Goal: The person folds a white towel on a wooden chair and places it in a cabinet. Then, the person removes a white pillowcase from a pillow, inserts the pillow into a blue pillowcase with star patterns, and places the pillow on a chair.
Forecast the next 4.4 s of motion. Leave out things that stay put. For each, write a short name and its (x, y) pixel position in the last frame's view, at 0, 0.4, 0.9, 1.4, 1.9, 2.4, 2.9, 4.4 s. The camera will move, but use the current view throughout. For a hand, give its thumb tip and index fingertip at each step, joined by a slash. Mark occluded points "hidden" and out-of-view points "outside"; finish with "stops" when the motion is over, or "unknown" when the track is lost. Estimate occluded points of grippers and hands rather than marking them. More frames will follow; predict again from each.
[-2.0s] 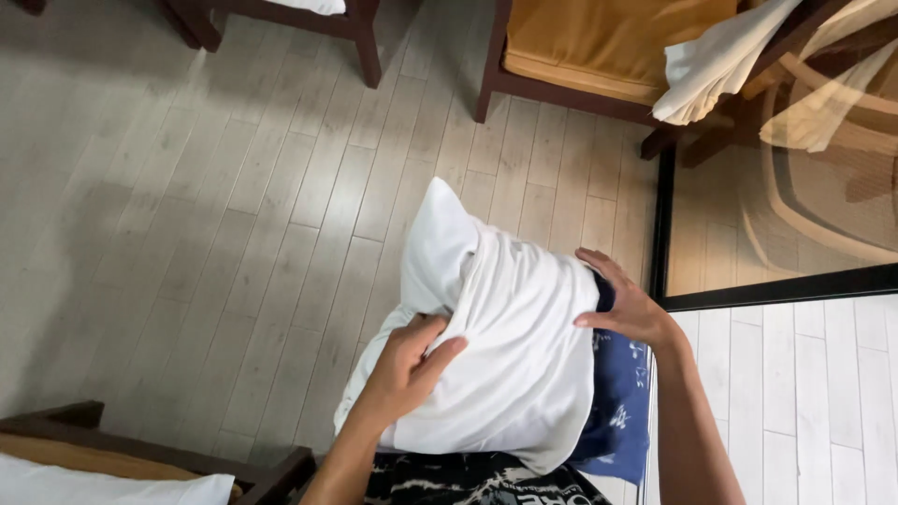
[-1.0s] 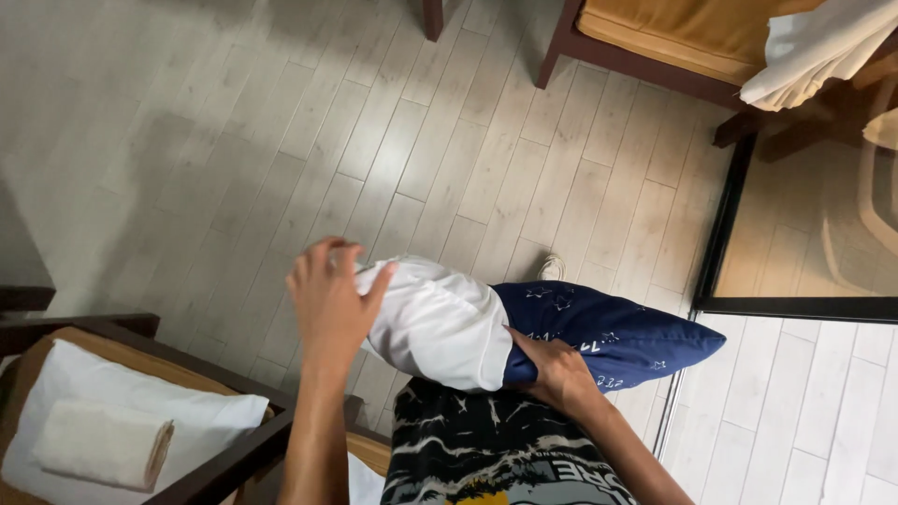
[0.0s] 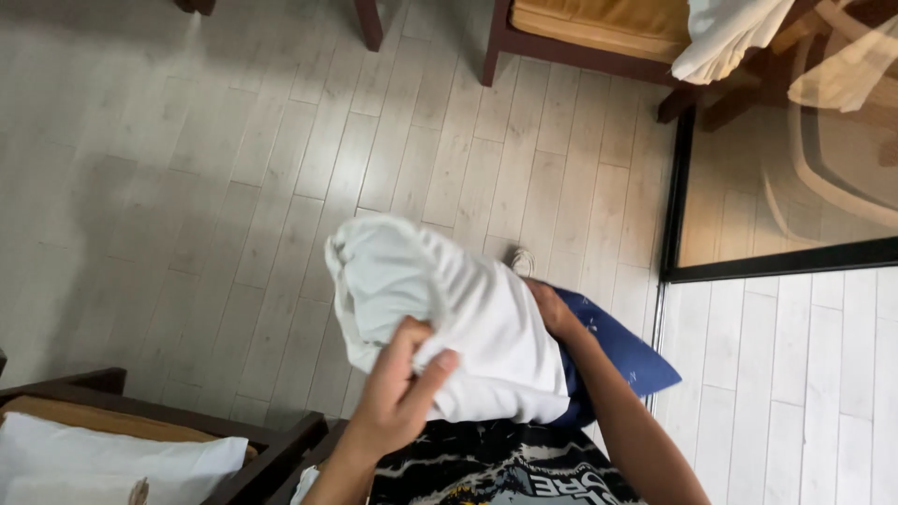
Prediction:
white pillowcase: (446, 320) (446, 280) (447, 275) (461, 281) (404, 311) (454, 331) (410, 291) (448, 269)
blue star-patterned pillow: (596, 351) (588, 322) (585, 311) (574, 326) (557, 315) (602, 339) (609, 277) (600, 262)
left hand: (444, 358)/(441, 356) (305, 342)/(287, 339) (365, 268)/(362, 285) (357, 348)/(362, 362) (342, 243)/(328, 240) (461, 321)/(439, 333) (270, 285)/(299, 274) (372, 310)/(374, 314)
right hand: (521, 288)/(521, 284) (594, 256)/(600, 279) (563, 311)/(565, 315) (612, 301)/(609, 326) (523, 355)/(551, 369) (567, 333)/(570, 258) (572, 325)/(579, 310) (593, 280)/(589, 312)

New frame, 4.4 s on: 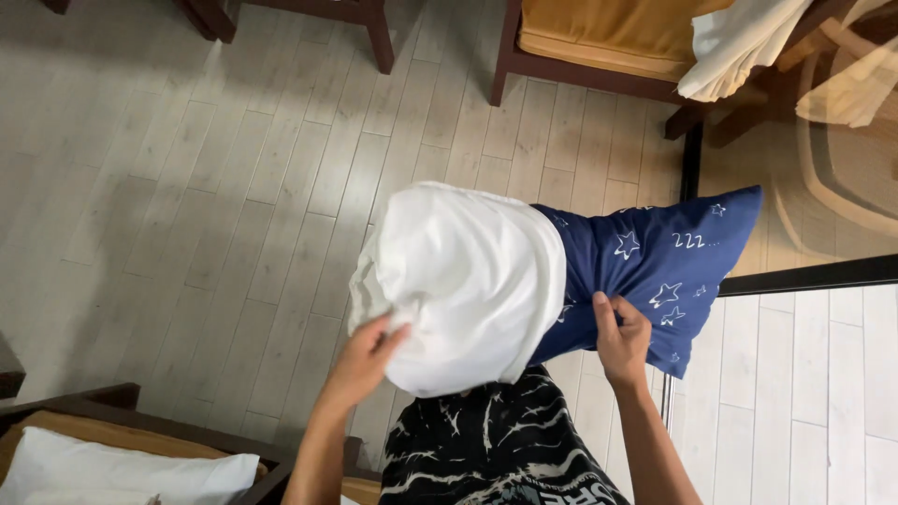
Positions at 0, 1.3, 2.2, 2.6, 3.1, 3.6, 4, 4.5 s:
white pillowcase: (460, 285) (491, 355) (456, 348) (458, 341) (438, 334) (463, 343) (511, 326) (493, 274)
blue star-patterned pillow: (610, 278) (626, 351) (591, 361) (591, 354) (589, 357) (600, 374) (600, 385) (616, 236)
left hand: (386, 325)/(388, 330) (510, 360)/(502, 319) (372, 325)/(374, 334) (470, 383)/(449, 354) (483, 390)/(472, 343) (509, 426)/(517, 416) (413, 345)/(398, 335) (378, 226)/(386, 230)
right hand: (604, 295)/(601, 327) (578, 351)/(593, 327) (571, 402)/(558, 379) (565, 396)/(554, 381) (567, 408)/(559, 390) (494, 295)/(497, 296) (558, 255)/(568, 264) (599, 276)/(607, 270)

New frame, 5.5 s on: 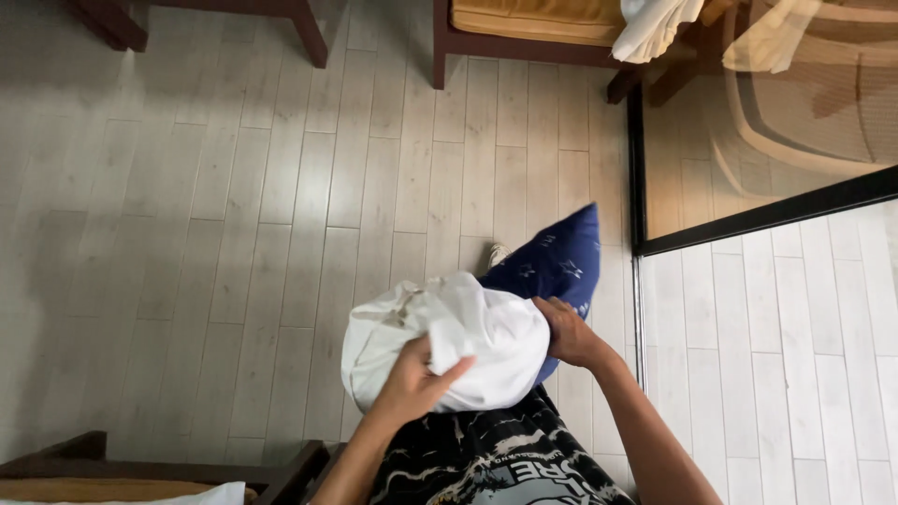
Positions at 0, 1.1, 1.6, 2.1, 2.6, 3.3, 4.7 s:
white pillowcase: (449, 341) (399, 320) (326, 304) (382, 263) (471, 140) (491, 60) (632, 22)
blue star-patterned pillow: (544, 288) (553, 328) (536, 281) (628, 204) (667, 135) (641, 67) outside
left hand: (466, 366)/(463, 343) (396, 329)/(371, 306) (278, 306)/(250, 284) (346, 250)/(332, 235) (445, 121)/(430, 109) (459, 36)/(444, 33) (610, 15)/outside
right hand: (533, 353)/(527, 310) (536, 341)/(536, 322) (593, 306)/(599, 287) (643, 232)/(649, 230) (684, 149)/(676, 150) (672, 64)/(654, 65) (637, 62)/(625, 63)

